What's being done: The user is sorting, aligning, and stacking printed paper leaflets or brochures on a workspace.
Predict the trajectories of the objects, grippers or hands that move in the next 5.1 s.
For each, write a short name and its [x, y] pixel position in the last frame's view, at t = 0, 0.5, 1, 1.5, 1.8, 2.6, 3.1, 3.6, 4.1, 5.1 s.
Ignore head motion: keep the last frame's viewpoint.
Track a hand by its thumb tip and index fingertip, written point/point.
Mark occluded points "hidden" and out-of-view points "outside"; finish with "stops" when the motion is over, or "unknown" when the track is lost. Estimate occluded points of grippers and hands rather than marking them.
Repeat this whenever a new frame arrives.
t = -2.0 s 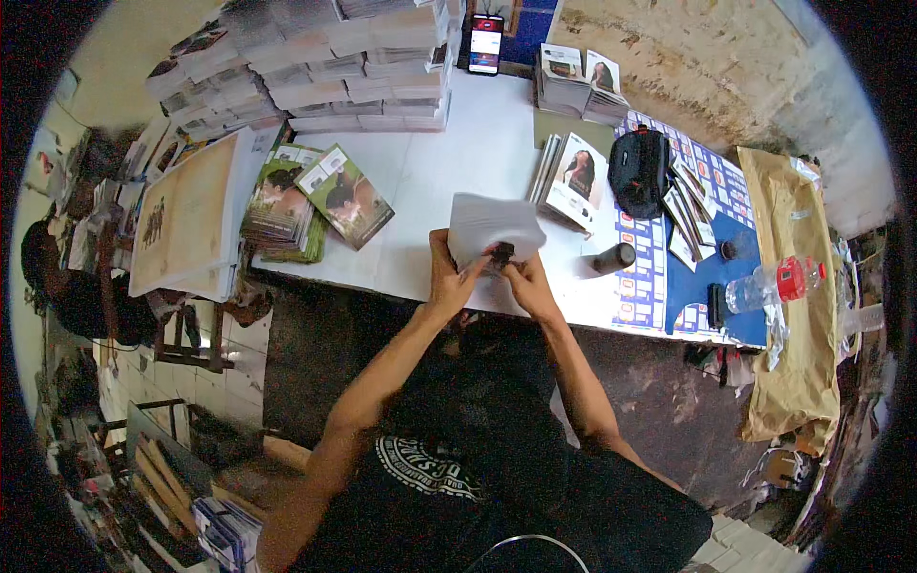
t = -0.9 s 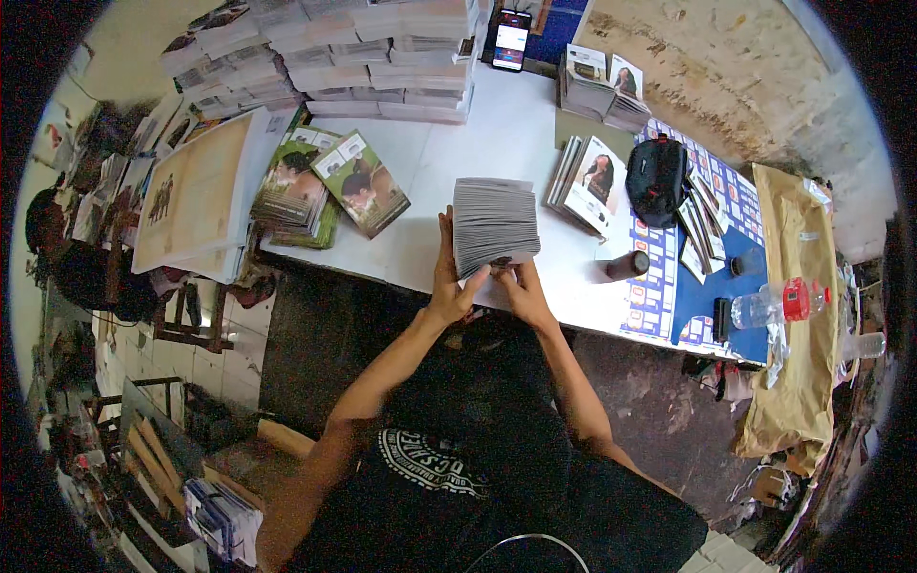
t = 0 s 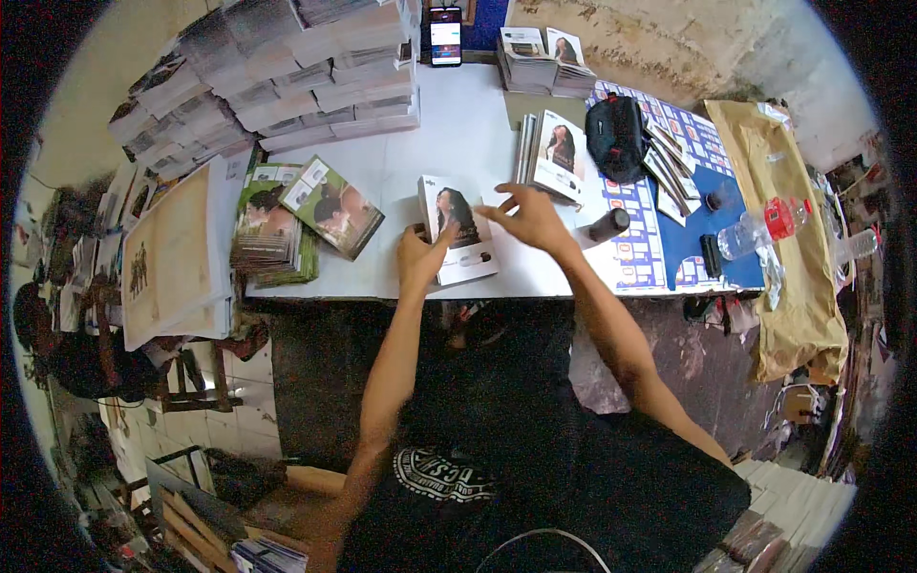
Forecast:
thick stack of white leaflets with a woman's portrait: [457, 229] [442, 236] [447, 236] [442, 237] [452, 231] [424, 250] [410, 248] [476, 198] [468, 211] [488, 218]
thinner stack of white leaflets with a woman's portrait: [553, 156] [545, 153] [514, 157] [500, 120] [526, 158] [451, 237] [457, 238] hidden hidden hidden
left hand: [456, 224]/[428, 227] [440, 229]/[410, 230] [444, 229]/[416, 227] [441, 233]/[409, 229] [449, 228]/[419, 224] [398, 222]/[418, 223] [407, 220]/[413, 229] [477, 237]/[432, 186] [483, 264]/[424, 209] [478, 275]/[430, 217]
right hand: [478, 209]/[501, 189] [542, 129]/[581, 133] [506, 156]/[523, 157] [496, 109]/[505, 89] [509, 148]/[527, 137] [457, 229]/[472, 213] [455, 230]/[468, 203] [489, 231]/[482, 190] [504, 251]/[499, 194] [522, 268]/[503, 254]

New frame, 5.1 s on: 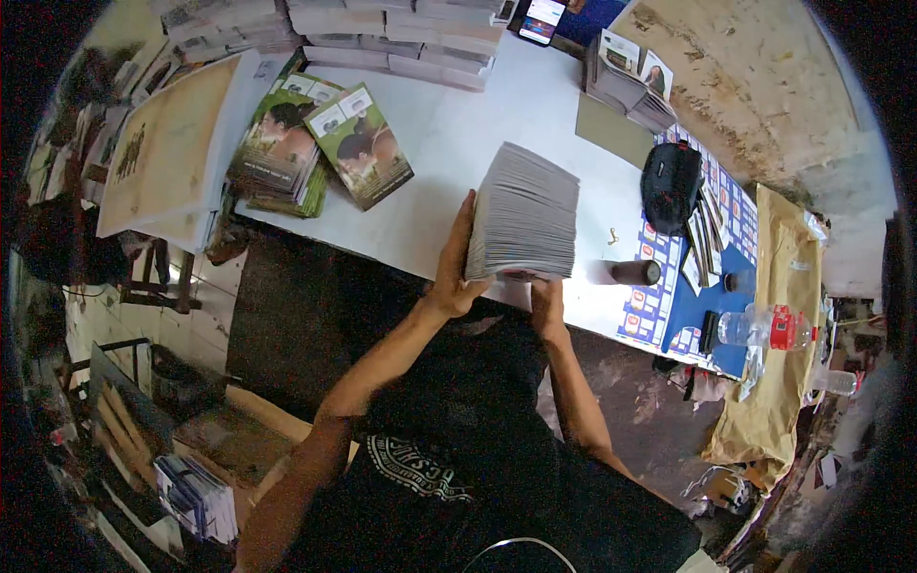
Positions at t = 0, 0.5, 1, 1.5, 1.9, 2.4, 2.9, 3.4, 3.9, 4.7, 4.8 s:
thick stack of white leaflets with a woman's portrait: [524, 218] [555, 234] [536, 222] [521, 223] [520, 224] [511, 219] [492, 209] [514, 210] stops
left hand: [496, 278]/[463, 194] [508, 306]/[484, 201] [501, 278]/[474, 174] [502, 273]/[467, 193] [506, 285]/[463, 202] [488, 255]/[441, 190] [472, 263]/[419, 189] [491, 254]/[448, 172] [493, 298]/[446, 235] [473, 284]/[440, 244] [452, 258]/[426, 228]
right hand: [538, 281]/[523, 258] [555, 293]/[553, 269] [546, 270]/[548, 252] [521, 271]/[514, 260] [512, 285]/[507, 266] [505, 267]/[546, 226] [483, 263]/[512, 228] [492, 241]/[505, 224] [481, 242]/[506, 222] [472, 253]/[507, 224] [470, 254]/[505, 222]

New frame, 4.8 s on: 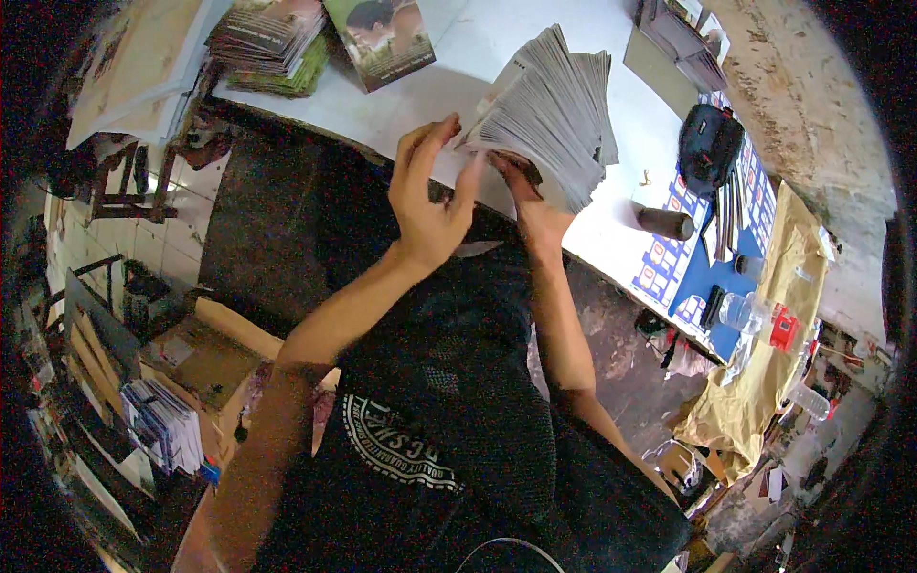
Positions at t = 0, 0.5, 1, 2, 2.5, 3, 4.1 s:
left hand: [475, 158]/[449, 115] [482, 186]/[464, 136] [481, 192]/[465, 151] [481, 191]/[466, 163] [496, 201]/[465, 135] [494, 207]/[465, 141] [506, 223]/[467, 157]
right hand: [492, 161]/[538, 134] [494, 166]/[530, 144] [492, 169]/[527, 148] [494, 173]/[549, 149] [497, 175]/[547, 149] stops

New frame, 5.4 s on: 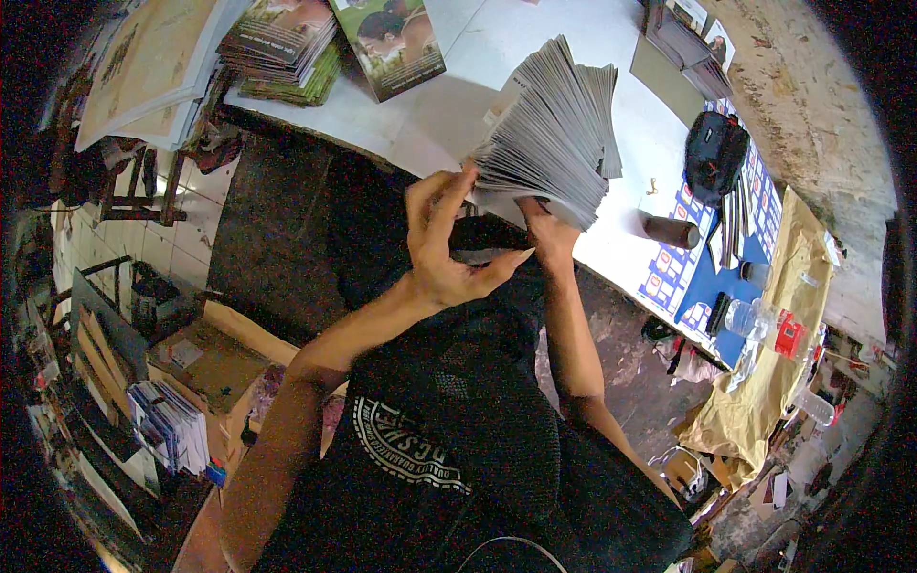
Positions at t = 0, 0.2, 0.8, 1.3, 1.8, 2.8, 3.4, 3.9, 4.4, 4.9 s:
left hand: [522, 248]/[470, 160] [521, 249]/[466, 163] [524, 253]/[470, 159] [520, 252]/[470, 160] [517, 249]/[468, 169] [523, 250]/[479, 186] [522, 245]/[469, 174] [522, 252]/[465, 160] [526, 250]/[476, 158] [522, 256]/[469, 177]

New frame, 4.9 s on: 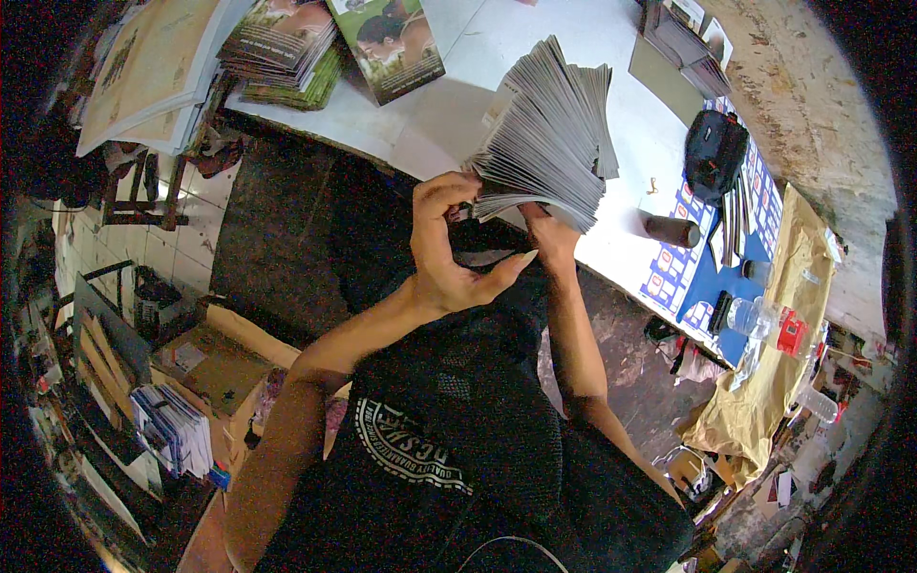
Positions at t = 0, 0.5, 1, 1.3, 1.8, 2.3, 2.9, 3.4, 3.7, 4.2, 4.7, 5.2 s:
left hand: [523, 257]/[470, 179] [523, 249]/[467, 165] [525, 249]/[472, 167] [521, 255]/[465, 177] [526, 254]/[478, 163] [521, 255]/[482, 173] [515, 252]/[455, 152] [524, 260]/[471, 152] [526, 250]/[474, 171] [527, 260]/[474, 153] [525, 250]/[474, 171] [525, 251]/[464, 142]

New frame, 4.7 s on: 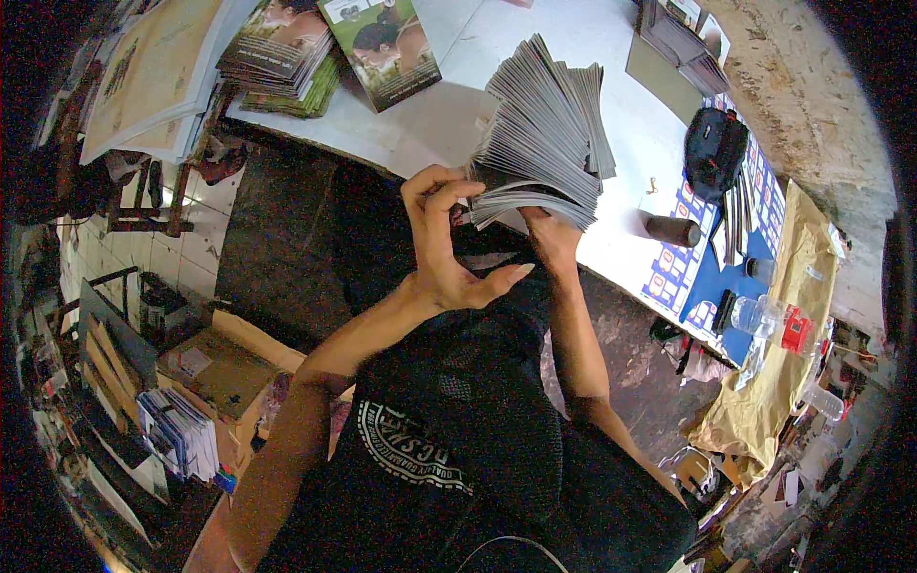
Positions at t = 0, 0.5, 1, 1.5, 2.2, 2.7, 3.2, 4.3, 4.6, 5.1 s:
left hand: [522, 252]/[469, 175] [522, 254]/[458, 147] [522, 257]/[470, 158] [516, 256]/[467, 161] [519, 252]/[472, 167] [521, 252]/[468, 147] [519, 246]/[475, 165] [508, 238]/[472, 153] [513, 233]/[474, 166] [511, 217]/[476, 141]

